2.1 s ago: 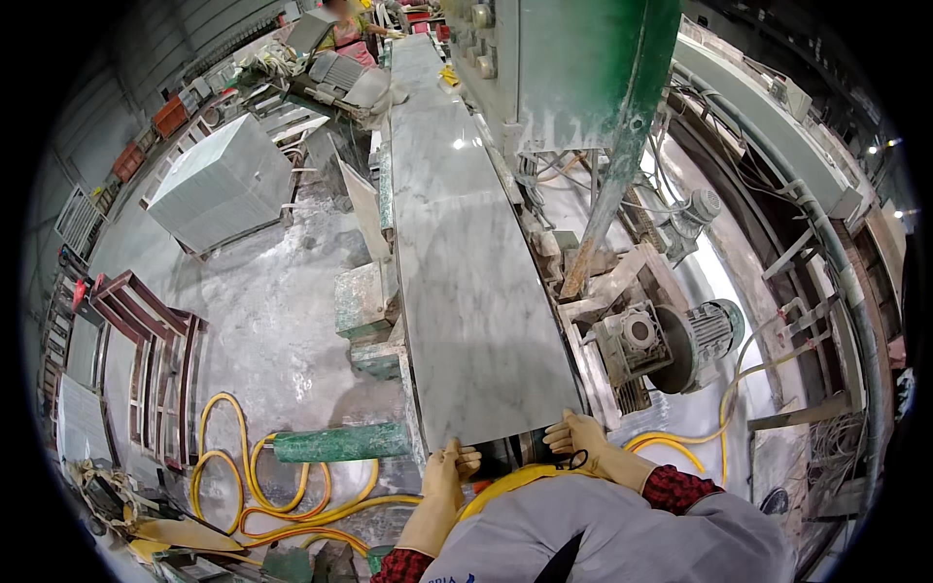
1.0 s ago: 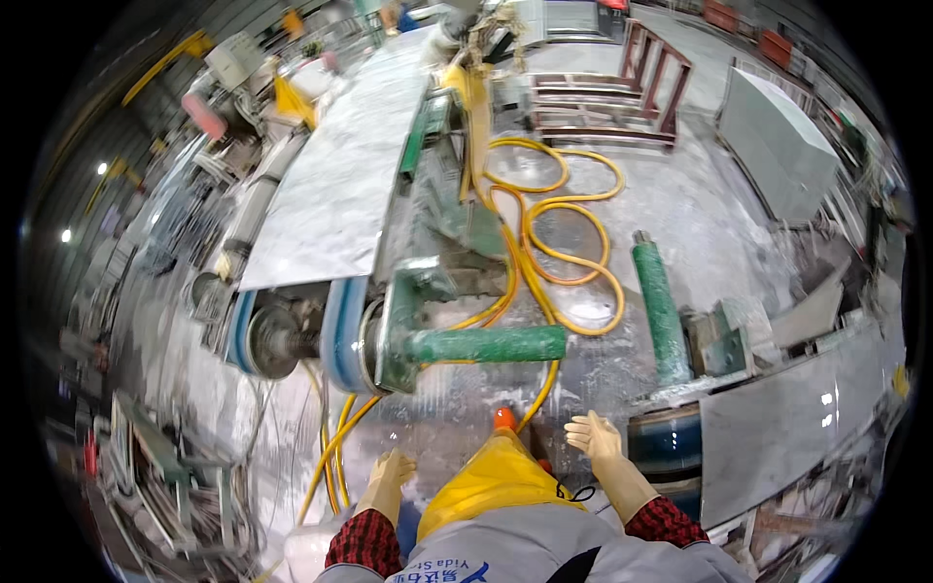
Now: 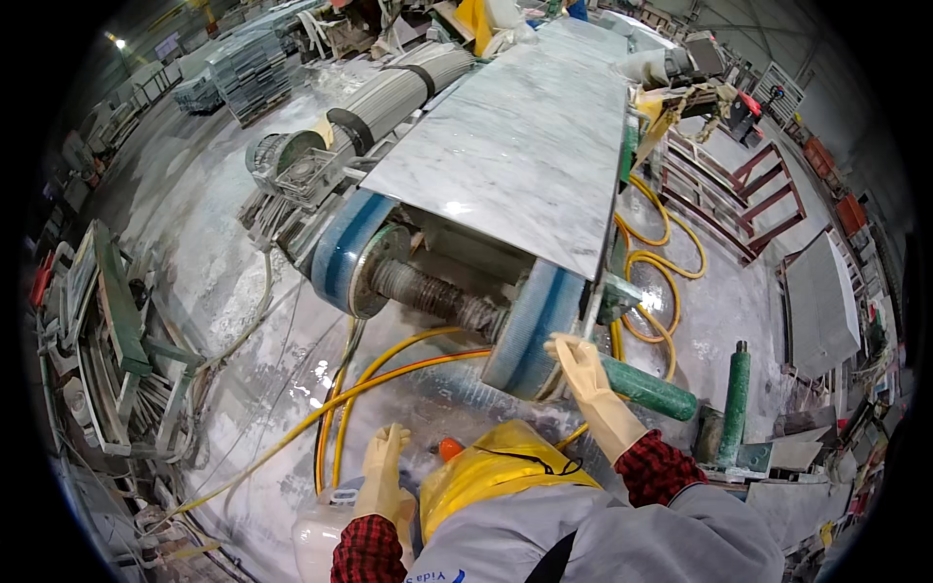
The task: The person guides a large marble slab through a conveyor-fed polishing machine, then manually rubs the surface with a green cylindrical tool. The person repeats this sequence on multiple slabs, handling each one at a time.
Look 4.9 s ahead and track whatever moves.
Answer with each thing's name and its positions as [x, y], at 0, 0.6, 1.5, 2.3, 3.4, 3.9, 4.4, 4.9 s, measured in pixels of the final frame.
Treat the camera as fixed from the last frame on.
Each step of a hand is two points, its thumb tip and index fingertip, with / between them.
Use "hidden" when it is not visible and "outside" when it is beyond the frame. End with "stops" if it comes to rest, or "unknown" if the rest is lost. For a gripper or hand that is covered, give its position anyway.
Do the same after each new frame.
white-grey marble slab: [499, 182] [492, 196] [493, 192] [490, 195] stops
left hand: [398, 423]/[404, 427] [330, 354]/[334, 356] [398, 218]/[399, 195] [393, 221]/[396, 198] [386, 221]/[390, 200] [382, 221]/[388, 201] stops
right hand: [559, 343]/[552, 339] [547, 269]/[565, 250] [559, 285]/[574, 266] [563, 276]/[574, 260] [561, 281]/[574, 264] stops

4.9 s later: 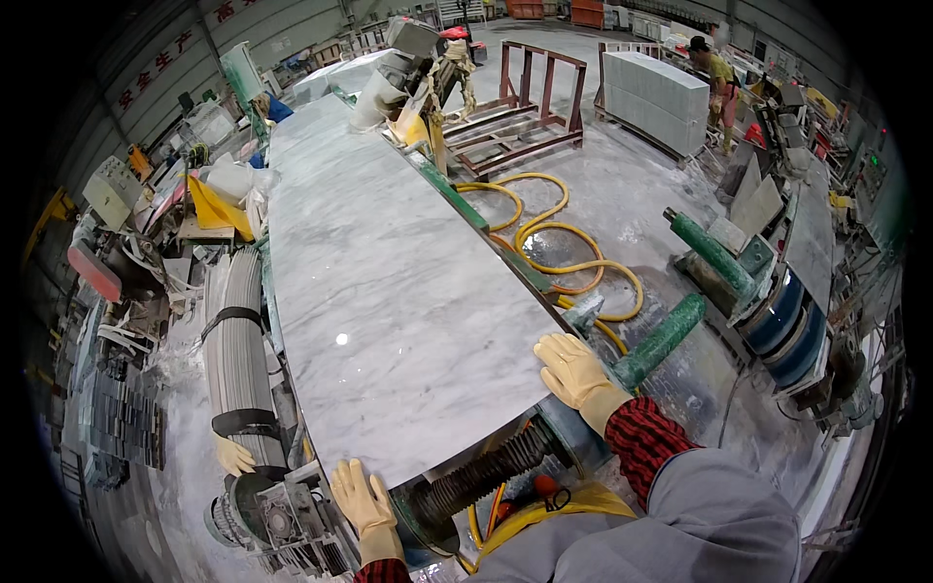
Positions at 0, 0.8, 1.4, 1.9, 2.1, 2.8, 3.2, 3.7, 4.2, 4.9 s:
white-grey marble slab: [417, 370] [418, 378] [421, 379] [419, 382] [419, 383] [420, 387] [421, 389] [423, 390] [423, 392] [429, 396]
right hand: [547, 370]/[541, 350] [551, 374]/[544, 353] [555, 376]/[547, 356] [556, 377]/[549, 357] [557, 377]/[549, 358] [559, 379]/[552, 362] [562, 381]/[554, 364] [564, 384]/[556, 367] [566, 386]/[557, 369] [569, 389]/[561, 370]

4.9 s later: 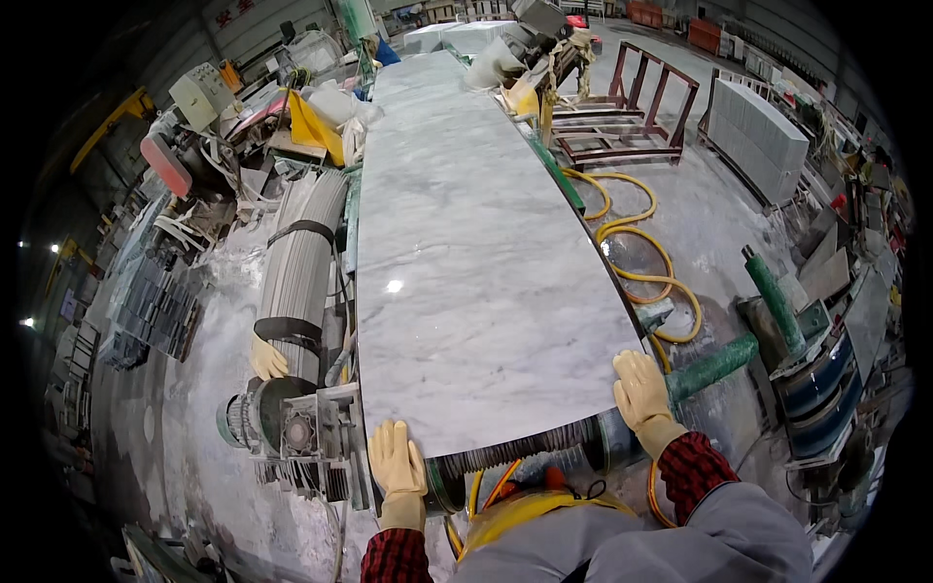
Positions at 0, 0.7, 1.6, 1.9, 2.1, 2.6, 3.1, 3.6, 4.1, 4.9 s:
white-grey marble slab: [490, 350] [493, 354] [494, 358] [495, 360] [495, 361] [495, 363] [496, 366] [497, 368] [501, 370] [508, 382]
left hand: [412, 444]/[400, 424] [411, 449]/[399, 428] [413, 456]/[401, 434] [413, 458]/[401, 437] [412, 459]/[401, 439] [411, 462]/[401, 441] [411, 465]/[403, 444] [411, 469]/[402, 448] [411, 469]/[401, 451] [421, 433]/[413, 402]
right hand: [621, 383]/[620, 362] [624, 386]/[622, 364] [626, 391]/[624, 369] [626, 394]/[624, 371] [626, 395]/[624, 372] [627, 398]/[625, 375] [628, 401]/[626, 378] [629, 404]/[628, 380] [630, 405]/[629, 384] [508, 438]/[512, 431]

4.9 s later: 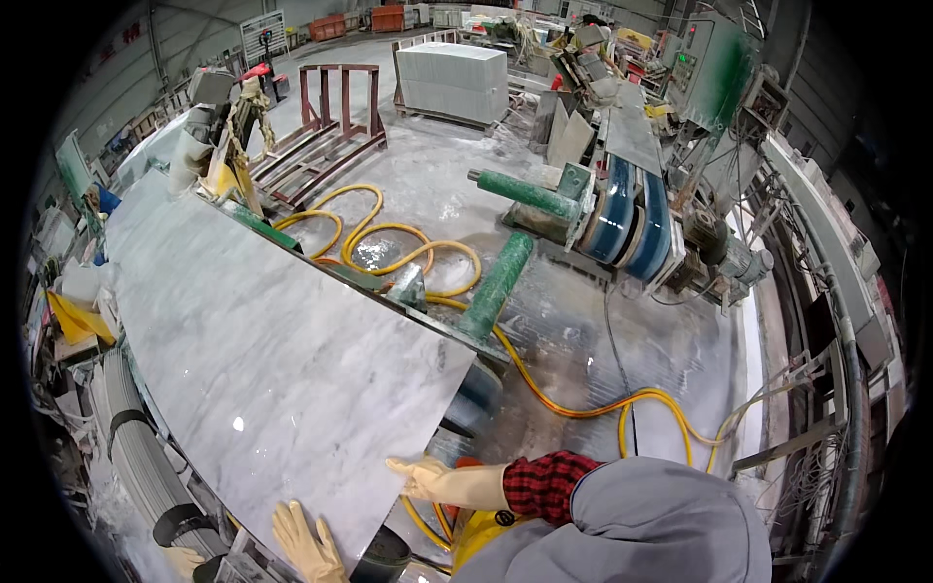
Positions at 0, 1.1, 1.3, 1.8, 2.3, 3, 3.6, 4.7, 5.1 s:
white-grey marble slab: [343, 430] [411, 439] [439, 404] [577, 231] [657, 233] [645, 213] [649, 190] [641, 189] [644, 182]
left hand: [320, 524]/[291, 504] [325, 480]/[297, 480] [317, 477]/[288, 478] [461, 257]/[440, 274] [565, 261]/[550, 281] [582, 241]/[573, 257] [582, 263]/[580, 275] [584, 256]/[585, 265] [586, 248]/[587, 258]
right hand: [383, 473]/[386, 464] [468, 510]/[445, 506] [479, 498]/[457, 480] [598, 278]/[586, 270] [658, 266]/[652, 265] [661, 279]/[660, 284] [660, 305]/[656, 318] [639, 302]/[635, 324] [646, 285]/[638, 302]

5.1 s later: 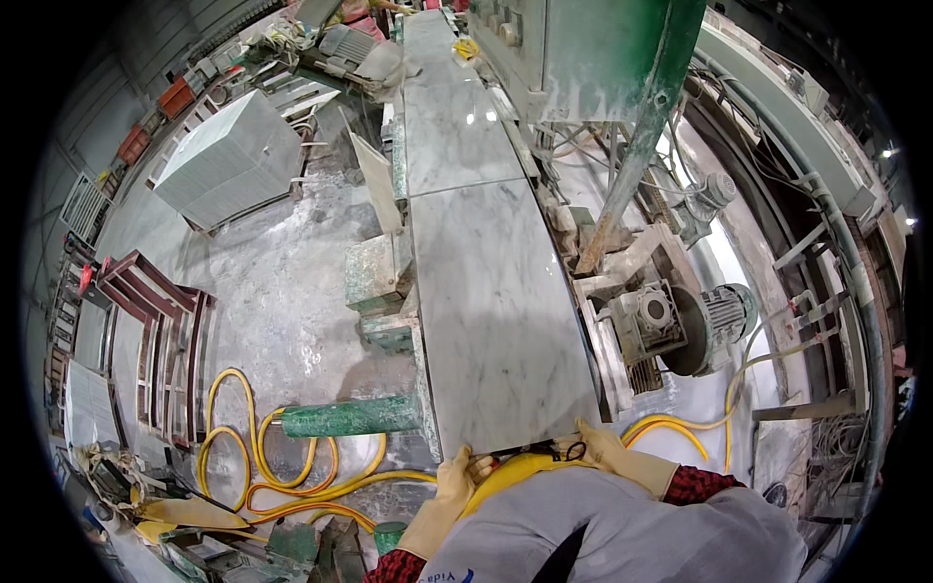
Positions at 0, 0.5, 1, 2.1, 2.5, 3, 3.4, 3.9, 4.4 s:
white-grey marble slab: [499, 312] [496, 301] [496, 292] [490, 332] [495, 325] [474, 303] stops
left hand: [465, 447]/[473, 449] [462, 441]/[471, 443] [470, 428]/[483, 434] [455, 551]/[460, 547] outside outside outside outside outside
right hand: [575, 416]/[572, 443] [569, 415]/[571, 433] [572, 415]/[576, 411] [497, 397]/[473, 384] [555, 369]/[535, 355] [536, 382]/[529, 363] outside outside outside

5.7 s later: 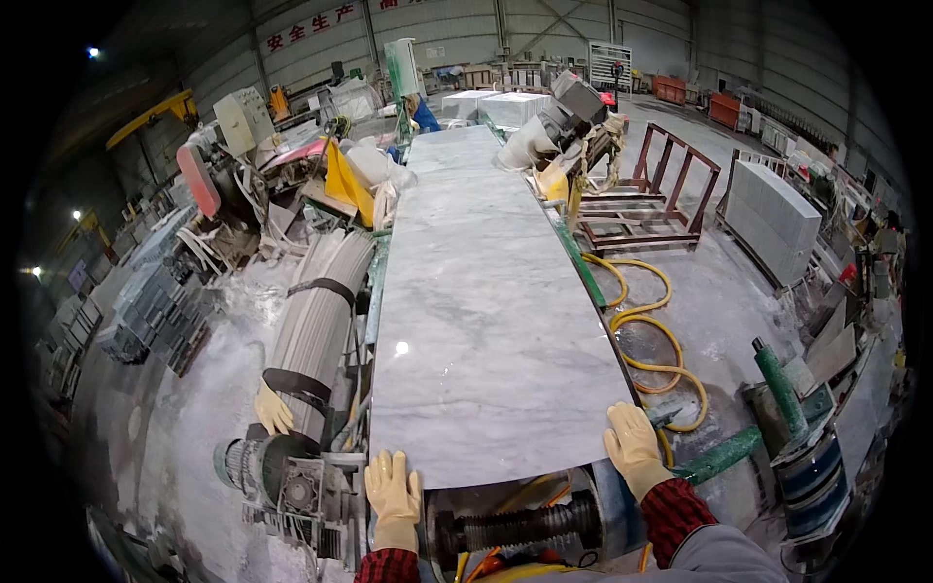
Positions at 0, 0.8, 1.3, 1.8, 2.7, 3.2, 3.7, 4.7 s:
white-grey marble slab: [496, 396] [493, 406] [493, 408] [495, 409] stops
left hand: [415, 475]/[398, 455] [414, 479]/[397, 459] [414, 480]/[398, 460] [414, 483]/[397, 463] [412, 488]/[396, 468] [413, 490]/[397, 469] [406, 492]/[395, 474] [403, 506]/[395, 482]
right hand: [610, 432]/[612, 413] [610, 436]/[613, 415] [612, 439]/[615, 416] [611, 441]/[615, 419] [613, 445]/[616, 424] [614, 447]/[618, 425] [612, 450]/[615, 428] [606, 456]/[613, 433]

